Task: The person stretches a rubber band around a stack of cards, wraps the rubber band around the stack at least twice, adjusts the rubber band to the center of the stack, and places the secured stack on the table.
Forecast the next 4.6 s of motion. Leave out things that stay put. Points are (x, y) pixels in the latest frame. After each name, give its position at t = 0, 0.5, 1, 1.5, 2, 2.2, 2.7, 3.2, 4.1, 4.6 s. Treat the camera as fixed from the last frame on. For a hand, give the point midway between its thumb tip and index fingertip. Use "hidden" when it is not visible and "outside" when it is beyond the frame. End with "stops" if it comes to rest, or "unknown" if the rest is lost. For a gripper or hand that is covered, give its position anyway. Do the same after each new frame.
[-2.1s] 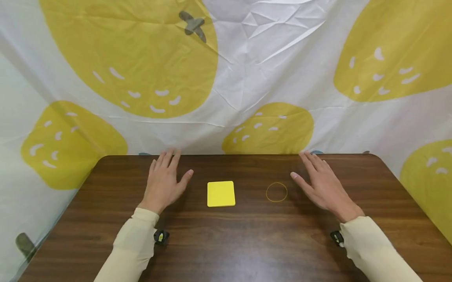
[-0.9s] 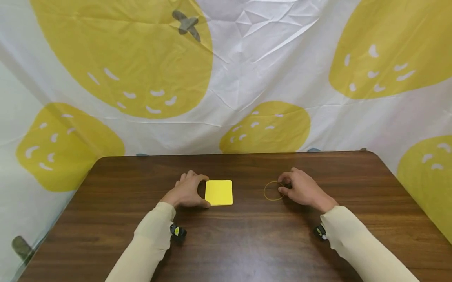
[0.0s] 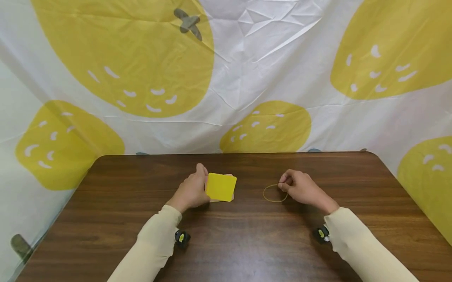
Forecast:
stack of yellow cards: (220, 187) (220, 189) (221, 190) (226, 190) (226, 190) (227, 188) (228, 181) (231, 179) (236, 179) (237, 177)
yellow rubber band: (275, 193) (277, 197) (277, 197) (280, 189) (281, 181) (282, 182) (276, 177) (276, 177) (282, 165) (278, 170)
left hand: (213, 185) (213, 186) (215, 188) (218, 190) (219, 191) (219, 190) (221, 186) (224, 185) (228, 185) (230, 184)
right hand: (279, 182) (280, 191) (279, 191) (280, 186) (286, 175) (286, 174) (283, 174) (277, 171) (280, 161) (273, 167)

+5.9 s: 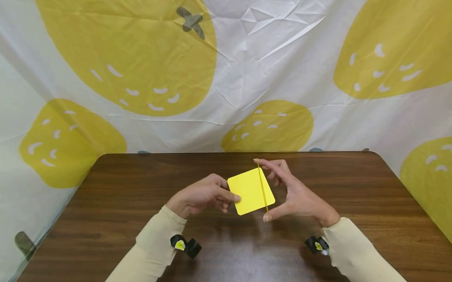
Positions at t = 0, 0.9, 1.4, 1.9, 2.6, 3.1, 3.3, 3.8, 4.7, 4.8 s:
stack of yellow cards: (251, 191) (246, 181) (233, 169) (227, 159) (230, 155) (242, 178) (244, 184) (247, 186) stops
yellow rubber band: (263, 189) (259, 189) (252, 190) (255, 185) (249, 167) (256, 183) stops
left hand: (242, 197) (238, 186) (229, 176) (225, 167) (227, 163) (234, 180) (235, 185) (236, 185) stops
right hand: (260, 185) (259, 199) (258, 213) (261, 188) (262, 172) (266, 174) (266, 176) (268, 180) (263, 178) (262, 177)

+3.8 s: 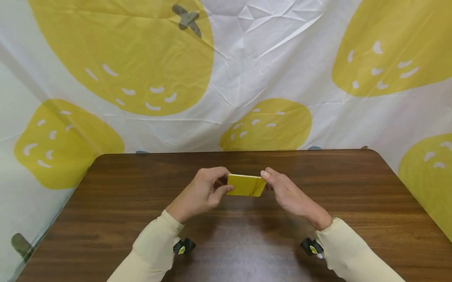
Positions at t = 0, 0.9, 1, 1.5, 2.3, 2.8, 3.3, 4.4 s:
left hand: (235, 185) (236, 185) (237, 184) (238, 177) stops
right hand: (266, 179) (261, 177) (261, 176) (259, 176) (252, 177) (254, 178) (250, 177) (252, 174)

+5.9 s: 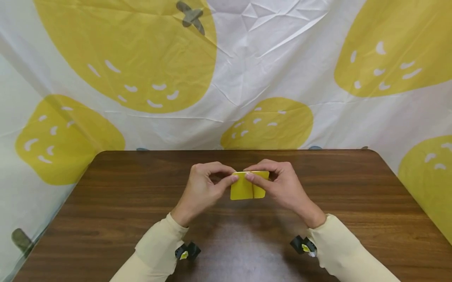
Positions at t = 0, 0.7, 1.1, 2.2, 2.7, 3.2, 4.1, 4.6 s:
stack of yellow cards: (249, 186) (243, 172) (244, 170) (247, 161) (250, 161) (249, 161) (246, 168) (240, 178)
yellow rubber band: (253, 187) (246, 172) (247, 170) (251, 161) (250, 161) (249, 161) (246, 168) (240, 178)
left hand: (241, 175) (233, 163) (233, 160) (238, 177) (241, 177) (240, 178) (233, 169) (231, 178)
right hand: (247, 173) (253, 183) (253, 185) (252, 178) (249, 180) (249, 177) (257, 168) (250, 178)

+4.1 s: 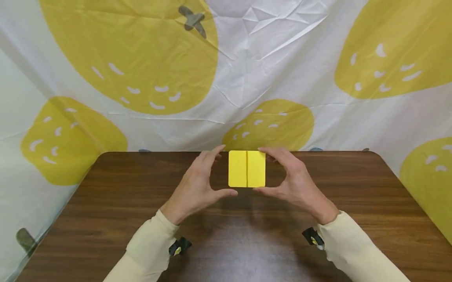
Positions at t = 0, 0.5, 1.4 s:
stack of yellow cards: (246, 169) (241, 179) (237, 181)
yellow rubber band: (247, 169) (241, 179) (237, 181)
left hand: (234, 170) (232, 179) (232, 180)
right hand: (258, 169) (251, 179) (246, 180)

